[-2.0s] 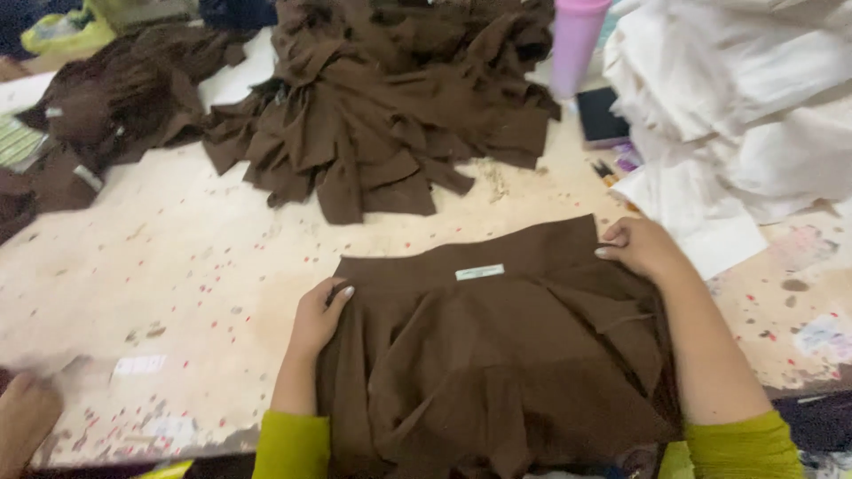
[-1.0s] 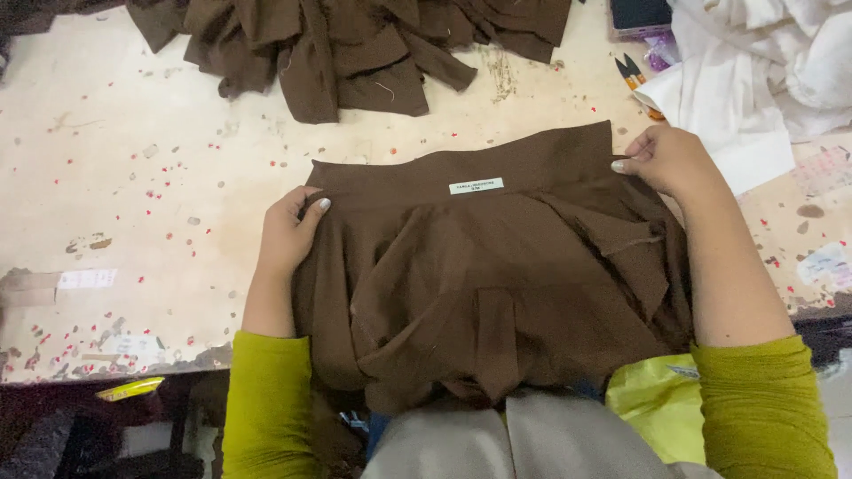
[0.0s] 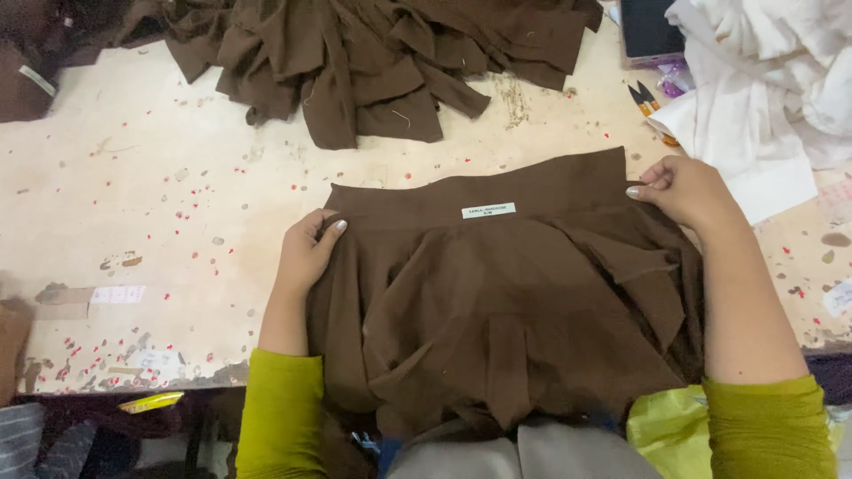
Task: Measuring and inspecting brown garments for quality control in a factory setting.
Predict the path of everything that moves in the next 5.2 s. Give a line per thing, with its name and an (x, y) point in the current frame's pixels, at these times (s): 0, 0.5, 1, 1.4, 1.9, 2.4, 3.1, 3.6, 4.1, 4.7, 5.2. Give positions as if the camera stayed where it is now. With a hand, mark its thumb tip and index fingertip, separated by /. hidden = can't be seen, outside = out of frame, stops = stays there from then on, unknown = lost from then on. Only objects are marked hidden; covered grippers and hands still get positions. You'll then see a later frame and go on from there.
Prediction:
brown collared shirt with white label: (503, 295) (507, 300) (506, 302) (502, 300) (497, 298) (490, 301) (494, 306) (487, 304) (492, 302) stops

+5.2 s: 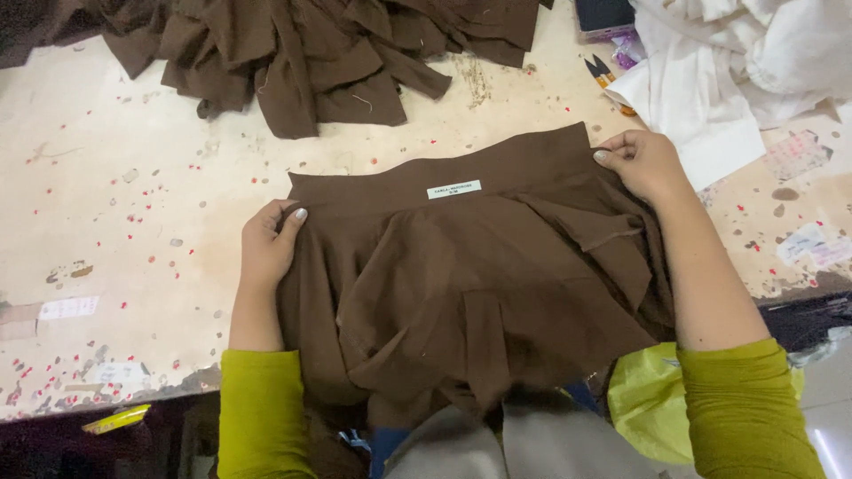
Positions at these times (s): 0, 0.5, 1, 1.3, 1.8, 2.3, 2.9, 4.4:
brown collared shirt with white label: (473, 277) (472, 281) (470, 276) (461, 280) (465, 282) (467, 281) (479, 295) (492, 309)
left hand: (298, 207)/(304, 209) (299, 208)/(305, 210) (301, 208)/(300, 209) (297, 208)/(298, 208) (298, 210)/(299, 208) (297, 210)/(302, 211) (299, 255)/(305, 246) (289, 281)/(292, 284)
right hand: (601, 157)/(604, 152) (600, 159)/(604, 154) (602, 161)/(604, 153) (597, 158)/(599, 152) (600, 157)/(604, 151) (601, 158)/(604, 152) (590, 174)/(599, 157) (665, 186)/(650, 190)

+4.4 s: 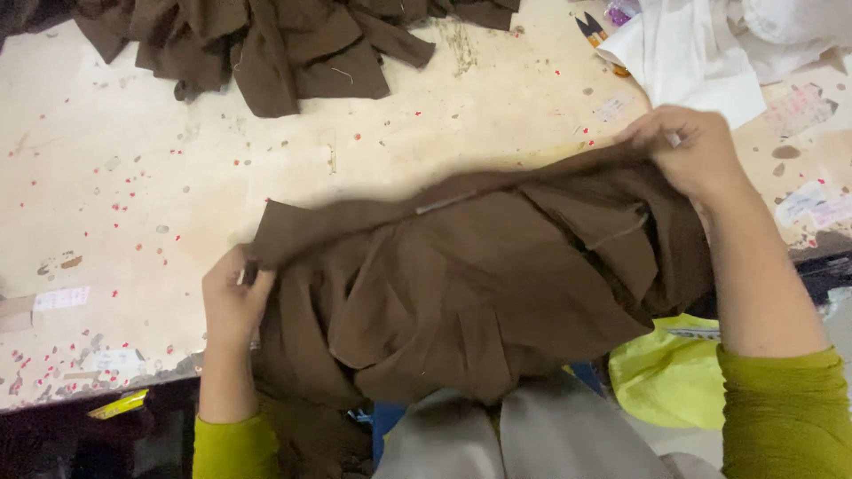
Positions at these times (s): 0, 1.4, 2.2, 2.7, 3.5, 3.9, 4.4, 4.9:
brown collared shirt with white label: (477, 279) (479, 280) (364, 268) (142, 330) (206, 309) (279, 324) (407, 287) (410, 317)
left hand: (271, 260)/(274, 263) (272, 273)/(288, 241) (254, 256)/(260, 267) outside/(119, 472) (79, 245)/(84, 223) (164, 339)/(143, 319) (373, 191)/(369, 184) (397, 261)/(399, 258)
right hand: (652, 145)/(637, 150) (649, 160)/(623, 153) (311, 318)/(291, 304) (315, 328)/(288, 229) (339, 370)/(298, 323) (389, 291)/(402, 245) (449, 267)/(449, 199) (445, 205)/(430, 144)

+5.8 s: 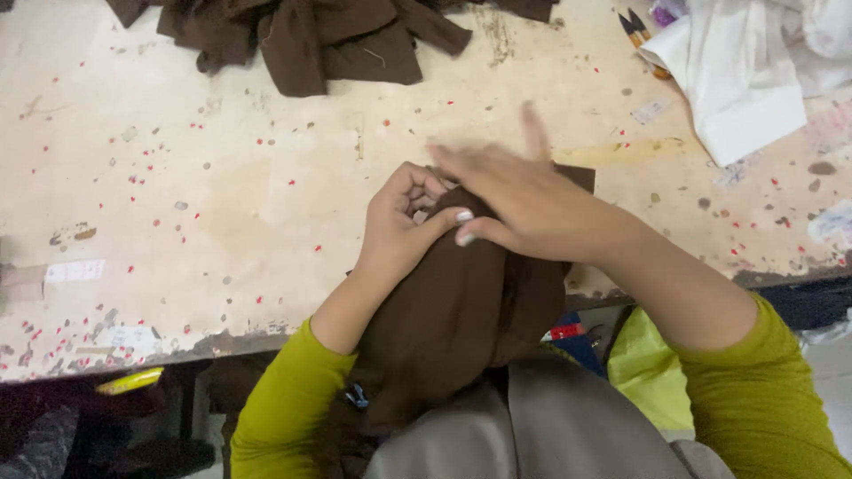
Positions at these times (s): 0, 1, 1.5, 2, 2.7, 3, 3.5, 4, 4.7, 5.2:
brown collared shirt with white label: (459, 306) (491, 253) (519, 246) (514, 251) (498, 248) (492, 238) (483, 248) (486, 249) (470, 254) (528, 277)
left hand: (467, 211)/(439, 200) (223, 154)/(204, 119) (275, 228)/(268, 199) (255, 189)/(252, 169) (188, 198)/(184, 184) (210, 200)/(204, 186) (207, 202)/(201, 186) (209, 204)/(201, 194) (93, 263)/(81, 246) (358, 200)/(355, 178)
right hand: (454, 227)/(430, 152) (726, 112)/(733, 122) (726, 119)/(744, 120) unknown

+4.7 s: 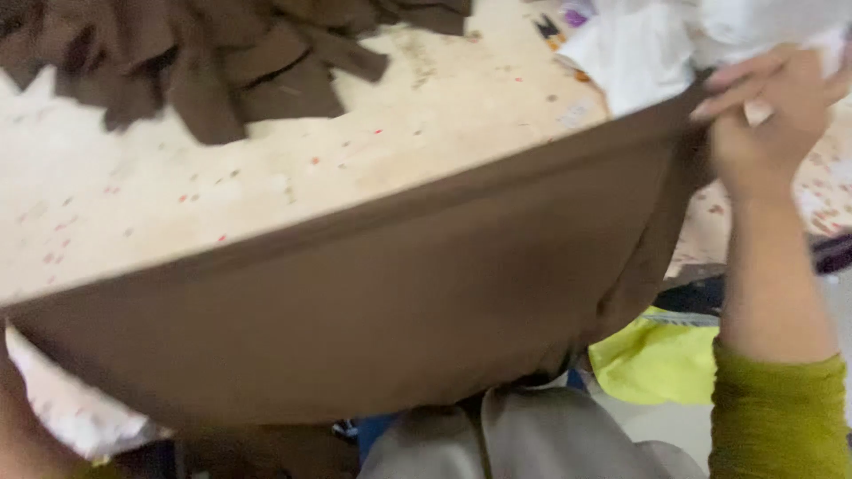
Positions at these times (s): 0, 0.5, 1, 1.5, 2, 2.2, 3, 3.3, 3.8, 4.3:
brown collared shirt with white label: (426, 286) (469, 329) (469, 285) (495, 271) (484, 263) (485, 263) (484, 294) (514, 276) (508, 276) (505, 271)
left hand: (23, 355)/(6, 340) (280, 275)/(270, 255) (345, 291)/(351, 289) (340, 294)/(354, 308) (348, 336)/(341, 320) (338, 327)/(334, 332) (333, 338)/(300, 361) (312, 364)/(315, 355) (249, 361)/(233, 365) (271, 318)/(271, 308)
right hand: (708, 99)/(692, 113) (322, 279)/(287, 213) (382, 92)/(387, 89) (465, 65)/(479, 41) (449, 113)/(459, 87) (445, 100)/(459, 66) (411, 218)/(407, 216) (452, 195)/(446, 193) (460, 178)/(457, 172) (461, 188)/(452, 183)

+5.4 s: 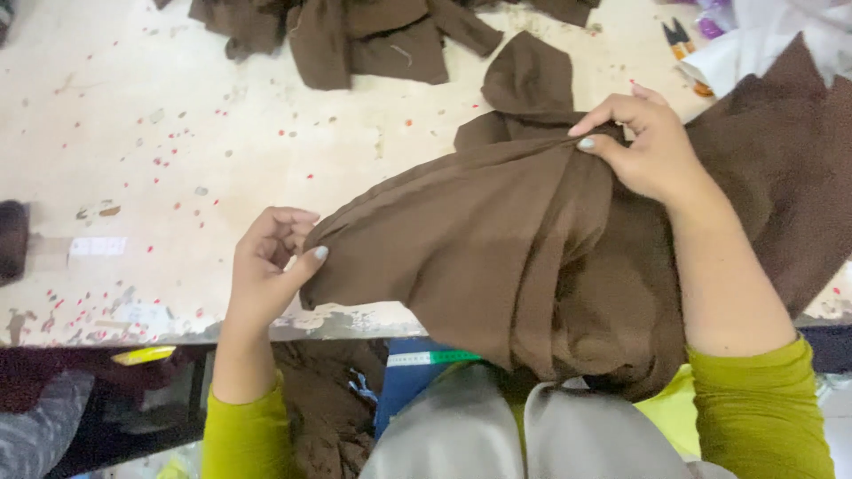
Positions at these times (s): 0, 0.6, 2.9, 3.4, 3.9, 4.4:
brown collared shirt with white label: (579, 246) (571, 234) (210, 238) (173, 318) (397, 217) (418, 193)
left hand: (319, 245)/(312, 221) (303, 260)/(302, 269) outside unknown
right hand: (580, 141)/(578, 135) (624, 93)/(616, 113) (442, 278)/(426, 272) (408, 209)/(384, 208) (633, 76)/(667, 43) (639, 60)/(652, 13)

